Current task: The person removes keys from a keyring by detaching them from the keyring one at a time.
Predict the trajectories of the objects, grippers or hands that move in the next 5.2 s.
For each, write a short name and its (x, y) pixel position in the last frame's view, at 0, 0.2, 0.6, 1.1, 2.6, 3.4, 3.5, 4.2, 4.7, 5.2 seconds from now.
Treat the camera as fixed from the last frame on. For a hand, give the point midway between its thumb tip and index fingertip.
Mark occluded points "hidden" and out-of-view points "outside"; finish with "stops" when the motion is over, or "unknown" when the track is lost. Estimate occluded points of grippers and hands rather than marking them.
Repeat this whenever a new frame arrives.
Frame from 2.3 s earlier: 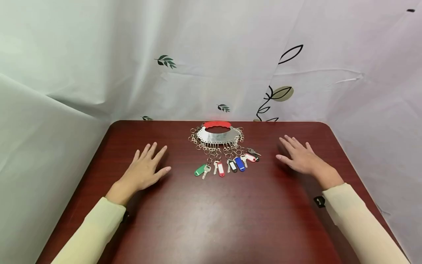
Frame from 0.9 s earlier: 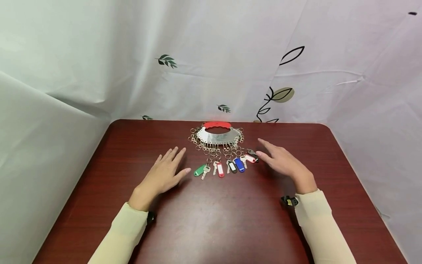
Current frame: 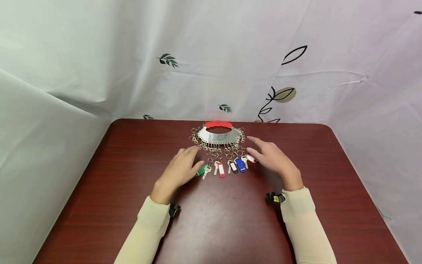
left hand: (198, 155) (200, 155) (202, 157) (207, 156) (222, 153) (238, 152) (237, 152) (236, 155) stops
right hand: (245, 144) (239, 142) (230, 144) (230, 146) (243, 146) (243, 149) (243, 150) (241, 151) (239, 153) (237, 152)

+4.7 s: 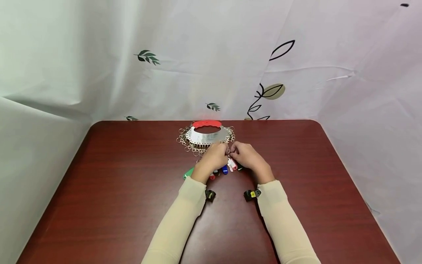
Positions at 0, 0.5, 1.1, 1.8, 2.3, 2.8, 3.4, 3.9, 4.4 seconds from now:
silver key with black tag: (239, 166) (238, 166) (237, 165) (236, 165) (235, 161) (233, 161) stops
left hand: (221, 158) (222, 157) (224, 157) (223, 152) (221, 152) (221, 149) stops
right hand: (229, 154) (227, 153) (227, 151) (226, 152) (227, 149) (225, 149) stops

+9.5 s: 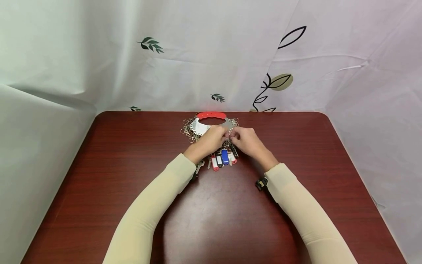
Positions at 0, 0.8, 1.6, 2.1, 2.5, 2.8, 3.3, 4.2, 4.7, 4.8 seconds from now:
silver key with black tag: (234, 150) (235, 151) (233, 151) (234, 151) (233, 150) (233, 149) (233, 149) (236, 139) (250, 137) (251, 136)
right hand: (230, 137) (228, 138) (228, 137) (226, 137) (228, 137) (228, 136) (226, 138) (237, 127) (249, 126) (251, 125)

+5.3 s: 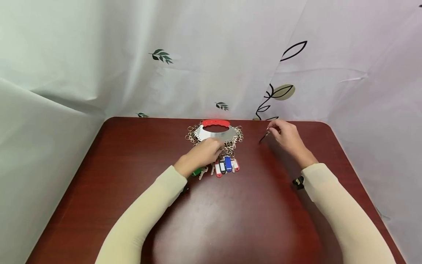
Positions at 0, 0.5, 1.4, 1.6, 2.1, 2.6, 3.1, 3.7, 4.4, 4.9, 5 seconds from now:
silver key with black tag: (264, 136) (278, 132) (281, 130) (277, 130) stops
silver key with red tag: (235, 165) (235, 165) (235, 165) (235, 165) (235, 165) (235, 165) (235, 165) (235, 165) (236, 164) (235, 157) (234, 156)
left hand: (218, 151) (197, 154) (185, 156) (183, 156) (178, 157) (186, 153) (194, 153) (208, 157) (217, 160) (219, 155) (220, 154)
right hand: (268, 128) (283, 123) (282, 121) (277, 122) (268, 125) (259, 128) (241, 140) (234, 157) (234, 155) (236, 148) (236, 146)

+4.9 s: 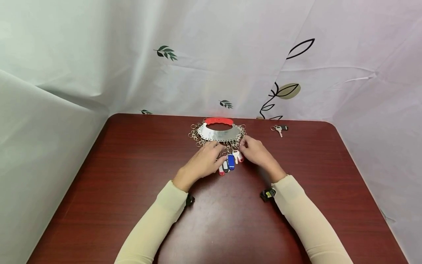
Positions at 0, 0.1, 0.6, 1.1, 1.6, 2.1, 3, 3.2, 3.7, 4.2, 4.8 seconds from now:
silver key with red tag: (238, 156) (238, 155) (239, 149) (240, 148) (238, 154) (237, 158) (236, 153) stops
left hand: (223, 154) (223, 153) (225, 151) (227, 150) (229, 148) (228, 145) (228, 144) (227, 145) stops
right hand: (240, 147) (239, 145) (241, 138) (238, 137) (233, 144) (230, 145) stops

